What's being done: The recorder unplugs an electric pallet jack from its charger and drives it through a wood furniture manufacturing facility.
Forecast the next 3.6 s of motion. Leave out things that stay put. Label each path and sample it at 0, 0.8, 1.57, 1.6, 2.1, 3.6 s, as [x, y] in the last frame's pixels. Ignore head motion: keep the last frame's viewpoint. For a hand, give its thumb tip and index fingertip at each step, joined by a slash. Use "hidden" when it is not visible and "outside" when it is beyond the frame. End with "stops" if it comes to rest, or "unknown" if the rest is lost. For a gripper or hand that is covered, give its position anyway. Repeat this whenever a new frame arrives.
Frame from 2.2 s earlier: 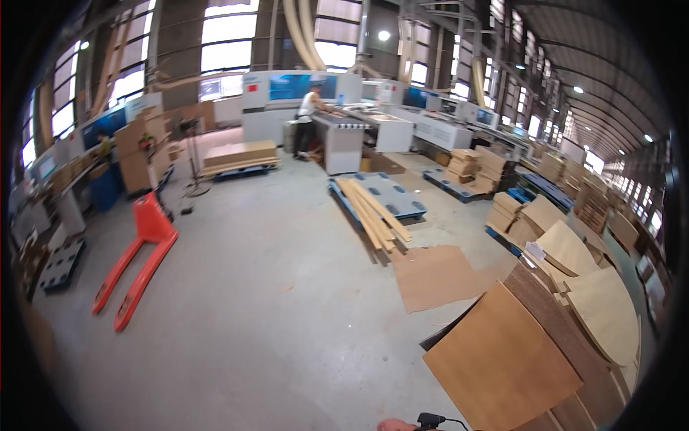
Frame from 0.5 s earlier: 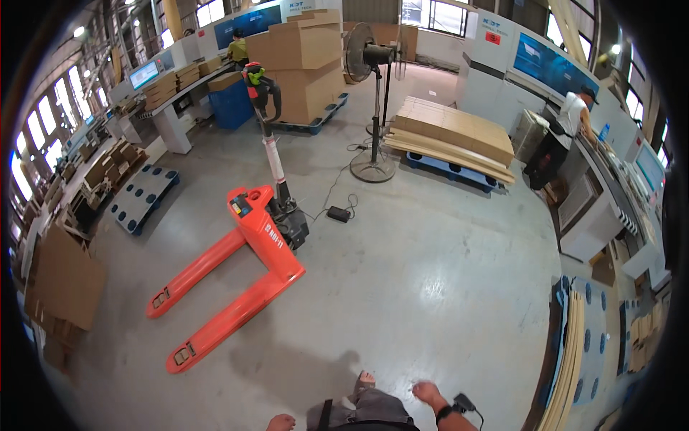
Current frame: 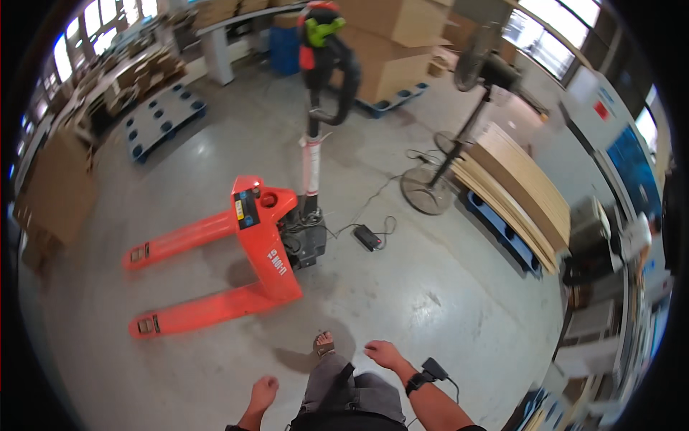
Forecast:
left hand: [277, 387]/[275, 386] [278, 264]/[261, 260] [259, 237]/[247, 230] stops
right hand: [364, 349]/[364, 345] [274, 236]/[269, 229] [269, 240]/[268, 237] [269, 240]/[268, 237] [269, 237]/[265, 237] [270, 236]/[270, 232]

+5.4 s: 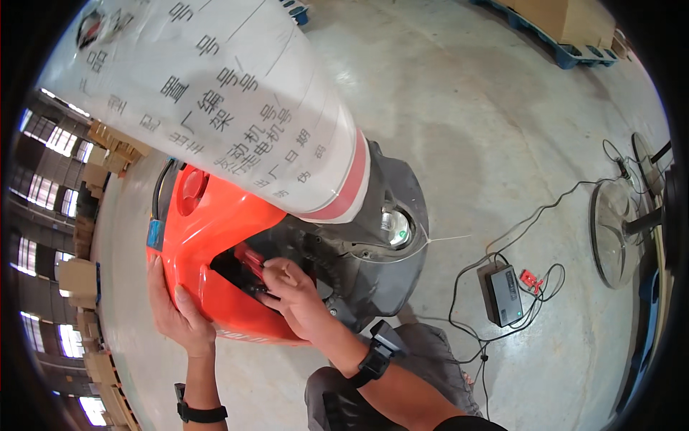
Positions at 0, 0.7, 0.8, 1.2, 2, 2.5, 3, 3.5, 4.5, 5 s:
red battery connector: [251, 260] [256, 259] [253, 257] [236, 264] [232, 260] [227, 260] hidden hidden hidden hidden
right hand: [269, 268]/[268, 263] [250, 288]/[266, 250] [246, 285]/[264, 246] [241, 290]/[246, 250] [244, 270]/[242, 247] [240, 272]/[236, 253] [254, 273]/[247, 259] [266, 273]/[264, 266] [259, 258]/[264, 250] [411, 370]/[398, 325]

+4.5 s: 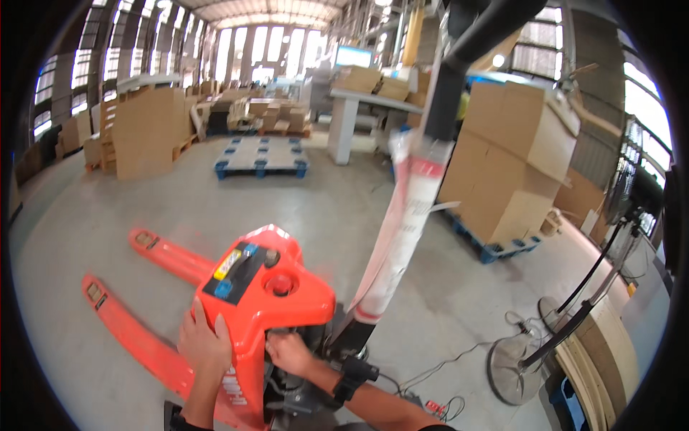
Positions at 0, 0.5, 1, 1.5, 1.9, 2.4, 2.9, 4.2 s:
red electric pallet jack: [274, 312] [274, 312] [475, 147] [465, 184] [504, 148] [494, 171] [439, 237] [289, 305]
left hand: [219, 319]/[196, 300] [236, 329]/[234, 315] unknown
right hand: [266, 343]/[270, 340] [397, 375]/[387, 364] [572, 203]/[553, 203] [588, 228]/[577, 236] [572, 57]/[554, 53] [590, 84]/[585, 123] outside/[517, 32] outside

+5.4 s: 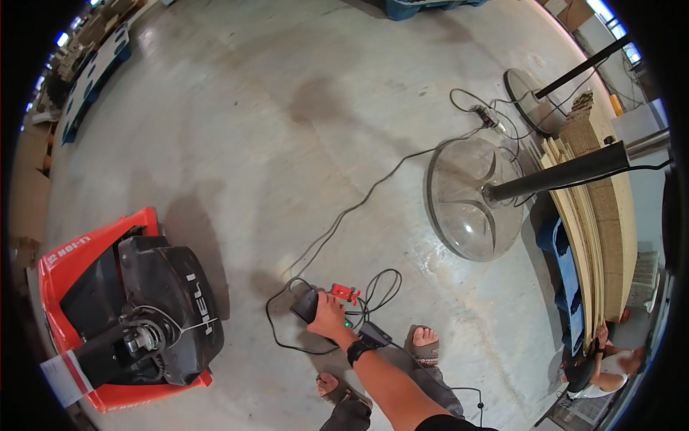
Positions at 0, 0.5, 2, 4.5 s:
black battery charger with cable and red plug: [314, 308] [306, 337] [551, 58] [478, 122]
left hand: outside outside [351, 179]/[343, 180] unknown
right hand: [313, 325]/[322, 294] [311, 332]/[303, 312] [539, 79]/[566, 80] outside

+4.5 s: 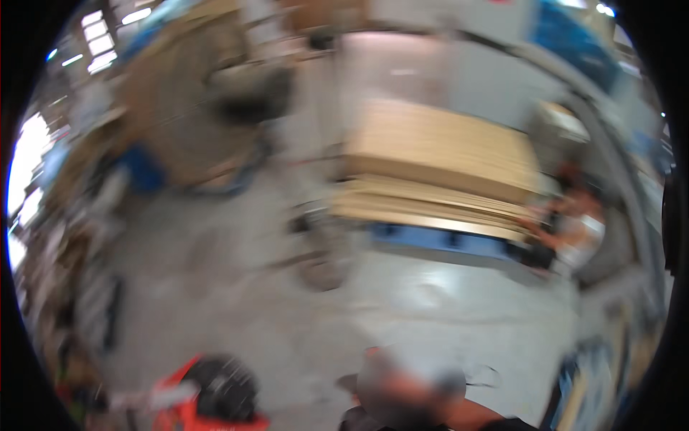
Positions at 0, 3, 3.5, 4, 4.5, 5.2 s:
red electric pallet jack: [188, 399] hidden [95, 357] [84, 359] [85, 366] [94, 388]

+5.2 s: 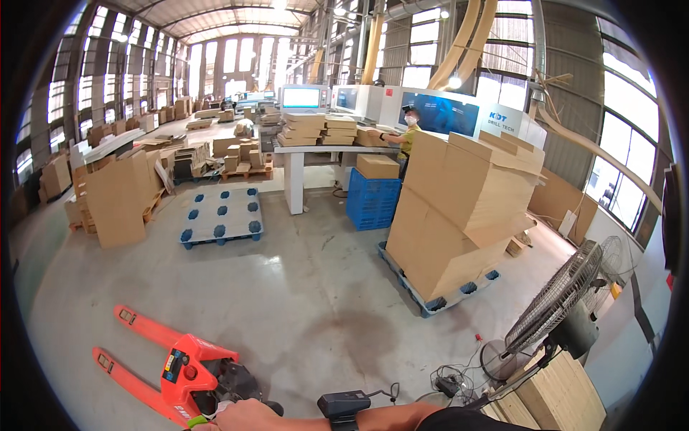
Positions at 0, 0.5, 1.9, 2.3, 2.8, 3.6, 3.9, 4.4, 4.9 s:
red electric pallet jack: [197, 375] [174, 301] [126, 206] [107, 216] [65, 235] [37, 263] [29, 262] [25, 255] hidden
left hand: outside [141, 392]/[129, 382] unknown
right hand: outside/[228, 429] [157, 330]/[188, 342] [127, 212]/[135, 217] [120, 216]/[117, 218] [96, 228]/[100, 232] [58, 271]/[64, 273] [49, 266]/[54, 268] [39, 255]/[43, 257] [32, 239]/[33, 240]

